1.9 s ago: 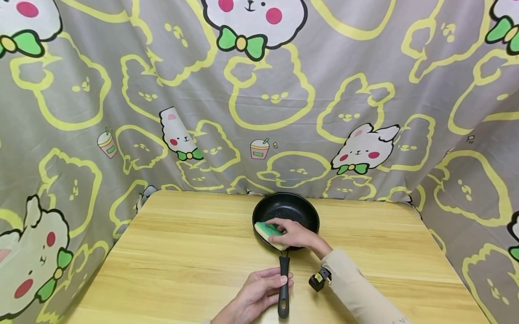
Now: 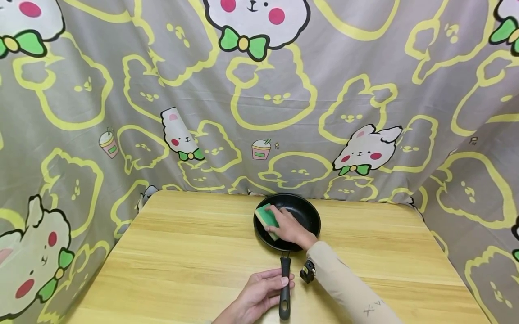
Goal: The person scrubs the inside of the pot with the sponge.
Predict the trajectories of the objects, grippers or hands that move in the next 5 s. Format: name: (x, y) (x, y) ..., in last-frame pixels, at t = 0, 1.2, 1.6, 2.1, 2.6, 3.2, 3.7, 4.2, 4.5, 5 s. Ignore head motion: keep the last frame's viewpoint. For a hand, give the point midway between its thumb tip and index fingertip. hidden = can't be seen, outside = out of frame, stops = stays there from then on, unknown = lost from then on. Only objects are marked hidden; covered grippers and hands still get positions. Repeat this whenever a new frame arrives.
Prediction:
green and yellow sponge: (268, 221) (276, 214) (282, 214) (286, 215) (287, 218) (288, 223) (287, 225) (286, 228) (283, 230) (279, 231)
right hand: (265, 219) (275, 216) (283, 217) (287, 219) (289, 223) (290, 228) (289, 230) (287, 233) (285, 235) (281, 236)

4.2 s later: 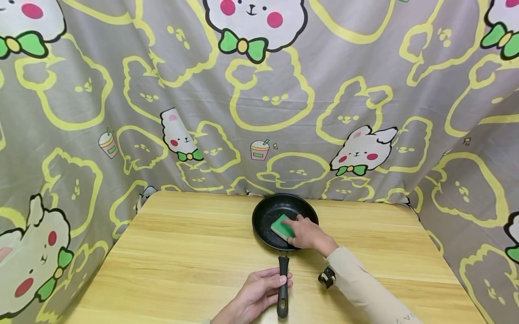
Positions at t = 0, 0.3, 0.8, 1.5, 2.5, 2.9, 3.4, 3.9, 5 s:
green and yellow sponge: (284, 228) (281, 229) (278, 231) (272, 232) (266, 227) (265, 225) (264, 220) (265, 217) (275, 212)
right hand: (285, 232) (283, 234) (279, 235) (273, 235) (265, 227) (263, 223) (262, 218) (264, 214) (274, 213)

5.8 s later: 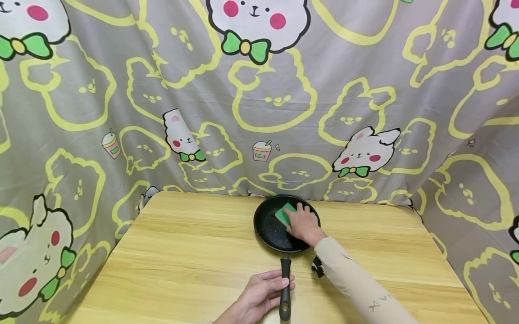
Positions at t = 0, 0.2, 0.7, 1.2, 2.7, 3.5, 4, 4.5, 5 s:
green and yellow sponge: (286, 215) (288, 216) (289, 221) (287, 227) (273, 236) (266, 227) (265, 225) (265, 221) (267, 218)
right hand: (286, 220) (288, 221) (289, 224) (288, 231) (271, 236) (262, 226) (261, 223) (262, 219) (265, 217)

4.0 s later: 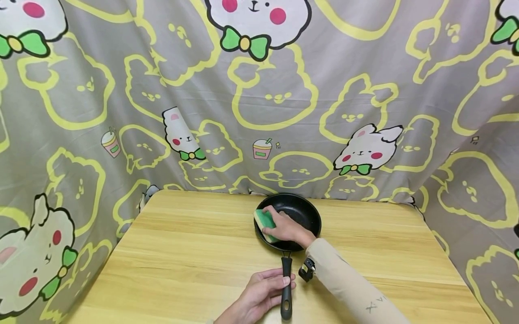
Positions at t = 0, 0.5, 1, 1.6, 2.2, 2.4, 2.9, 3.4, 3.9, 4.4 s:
green and yellow sponge: (266, 224) (266, 220) (267, 217) (274, 212) (282, 211) (286, 211) (292, 216) (292, 225) (289, 235) (290, 240)
right hand: (262, 221) (263, 218) (266, 216) (273, 216) (283, 216) (287, 218) (292, 222) (294, 231) (291, 240) (292, 245)

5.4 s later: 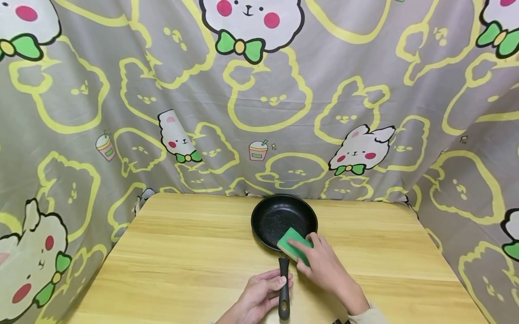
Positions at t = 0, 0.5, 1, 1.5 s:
green and yellow sponge: (294, 246) (302, 254) (318, 260) hidden
right hand: (294, 252) (301, 260) (318, 264) unknown

